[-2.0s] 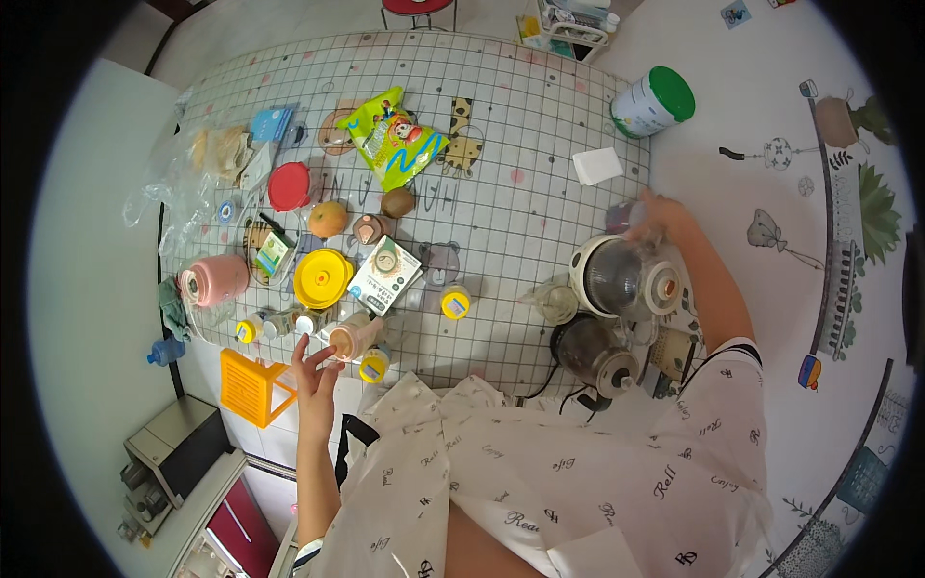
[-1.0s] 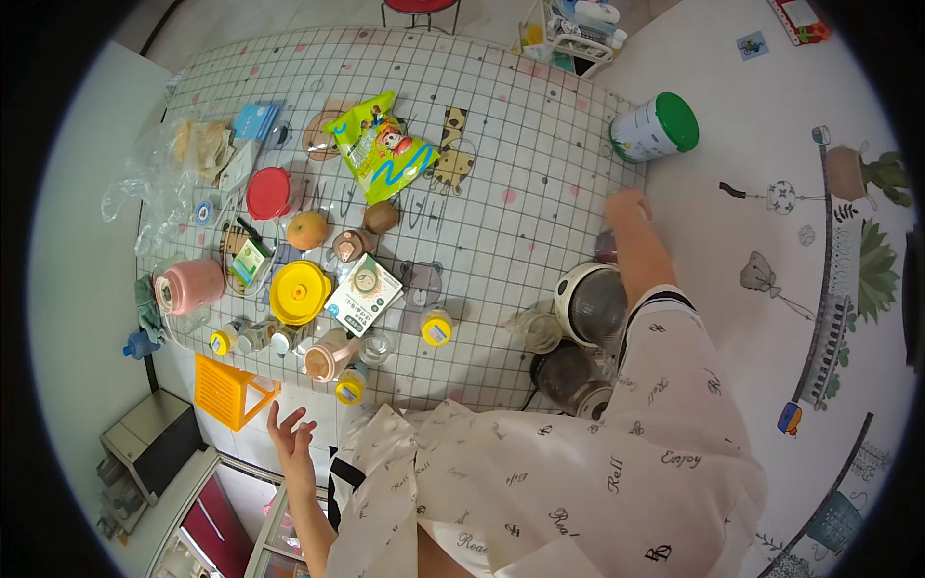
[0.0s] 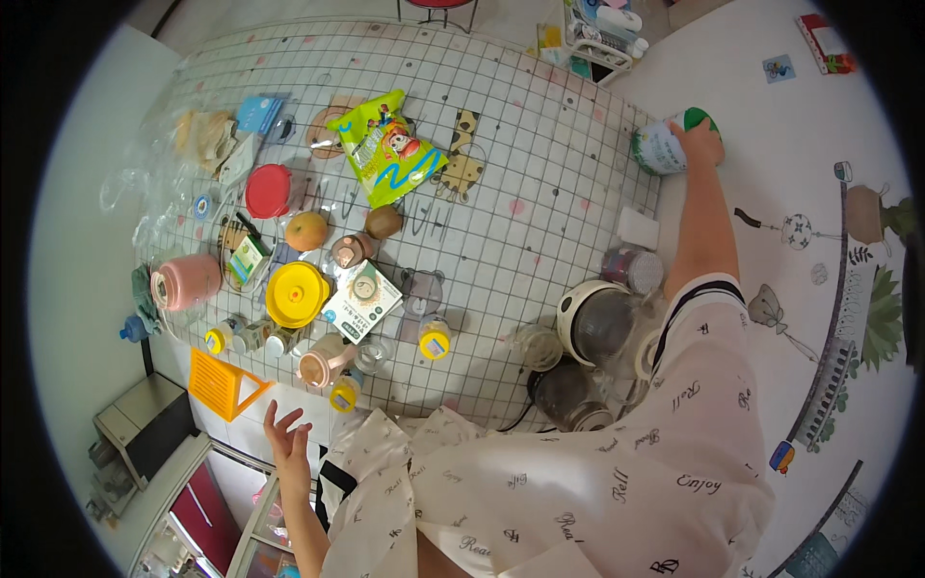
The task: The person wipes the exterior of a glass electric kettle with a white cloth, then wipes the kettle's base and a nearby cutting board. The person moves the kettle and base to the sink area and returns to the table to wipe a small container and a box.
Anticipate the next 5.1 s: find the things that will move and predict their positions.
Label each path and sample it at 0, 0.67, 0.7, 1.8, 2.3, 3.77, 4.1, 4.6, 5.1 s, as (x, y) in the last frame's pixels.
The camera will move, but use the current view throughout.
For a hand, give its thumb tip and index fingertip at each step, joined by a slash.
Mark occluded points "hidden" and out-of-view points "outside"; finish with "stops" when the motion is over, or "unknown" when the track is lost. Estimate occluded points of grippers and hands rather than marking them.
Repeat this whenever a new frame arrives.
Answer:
green and white carton: (361, 301) (361, 301) (361, 301) (377, 303) (429, 358) (407, 404) (383, 415) (442, 328) (646, 191)
left hand: (302, 427)/(275, 401) (297, 428)/(273, 399) (295, 428)/(271, 398) (231, 380)/(228, 343) (316, 376)/(324, 358) (356, 419)/(353, 355) (385, 449)/(387, 374) (388, 345)/(379, 285) (282, 358)/(266, 325)
right hand: (671, 124)/(704, 126) (445, 271)/(428, 230) (432, 290)/(412, 250) (410, 334)/(382, 266) (431, 378)/(478, 333) (402, 406)/(481, 345) (406, 399)/(475, 370) (467, 313)/(480, 279) (665, 187)/(649, 216)

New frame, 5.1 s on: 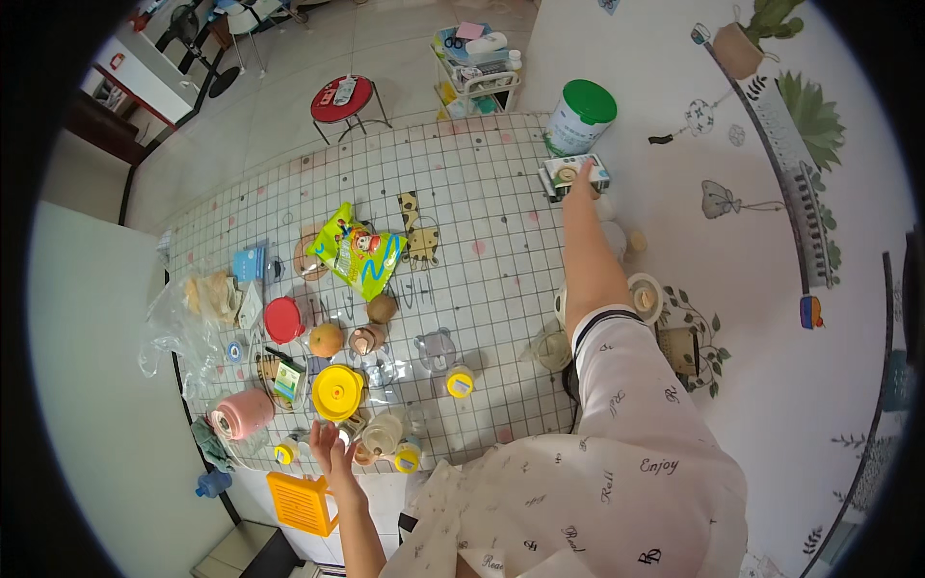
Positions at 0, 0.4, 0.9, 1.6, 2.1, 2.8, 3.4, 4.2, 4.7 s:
orange fruit: (325, 340) (325, 340) (325, 340) (325, 340) (325, 340) (325, 340) (325, 340) (365, 290) (525, 183)
left hand: (337, 440)/(317, 421) (348, 443)/(326, 424) (353, 439)/(330, 422) (354, 441)/(333, 425) (356, 448)/(336, 430) (363, 472)/(341, 455) (371, 482)/(348, 466) (318, 490)/(302, 472) (334, 493)/(315, 478)
right hand: (588, 161)/(593, 193) (564, 177)/(592, 187) (546, 191)/(570, 205) (551, 174)/(566, 193) (571, 185)/(574, 198) (566, 175)/(564, 182) (382, 273)/(377, 260) (374, 314)/(378, 275) (531, 198)/(534, 168)

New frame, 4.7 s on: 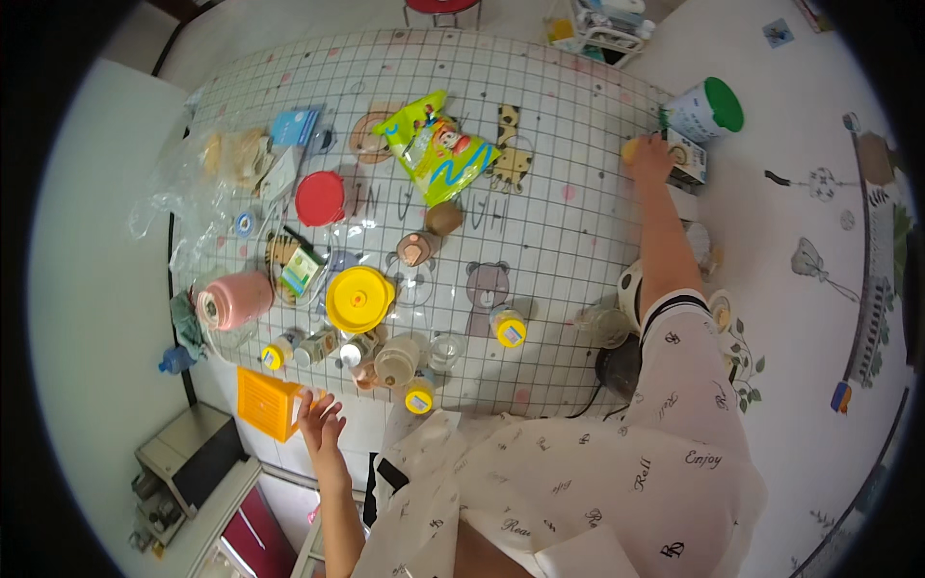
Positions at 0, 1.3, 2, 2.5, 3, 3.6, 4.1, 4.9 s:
brown kiwi: (444, 218) (615, 135) stops
lime green snack bag: (438, 149) (438, 149) (436, 148) (586, 81) (664, 103) (666, 97) stops
clear container with red lid: (324, 198) (324, 198) (324, 198) (324, 198) (324, 198) (324, 198) (324, 198) (383, 157)
left hand: (330, 417)/(310, 393) (330, 403)/(308, 380) (326, 417)/(305, 397) (329, 412)/(308, 388) (340, 420)/(314, 395) (350, 413)/(324, 389) (349, 435)/(320, 410) (283, 432)/(267, 410)
right hand: (630, 166)/(645, 140) (614, 145)/(624, 122) (458, 163)/(471, 165) (617, 76)/(626, 64) (686, 93)/(694, 84) (695, 101)/(705, 88) (580, 108)/(580, 75) (370, 170)/(387, 123)

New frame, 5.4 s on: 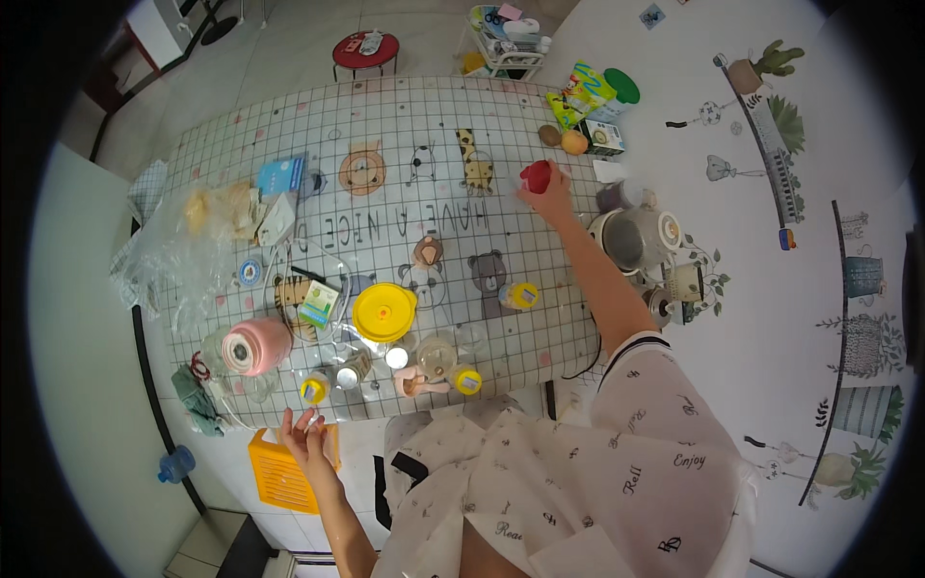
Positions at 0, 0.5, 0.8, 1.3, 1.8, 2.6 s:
clear container with red lid: (533, 179) (538, 145) (536, 109) (513, 115) (544, 141) (537, 188)
left hand: (311, 427)/(289, 409) (361, 414)/(334, 398) (396, 417)/(365, 407) (410, 410)/(374, 399) (407, 421)/(372, 409) (404, 452)/(370, 448)
right hand: (517, 194)/(551, 160) (530, 160)/(552, 125) (526, 120)/(547, 89) (528, 113)/(506, 97) (583, 157)/(515, 106) (531, 202)/(530, 153)

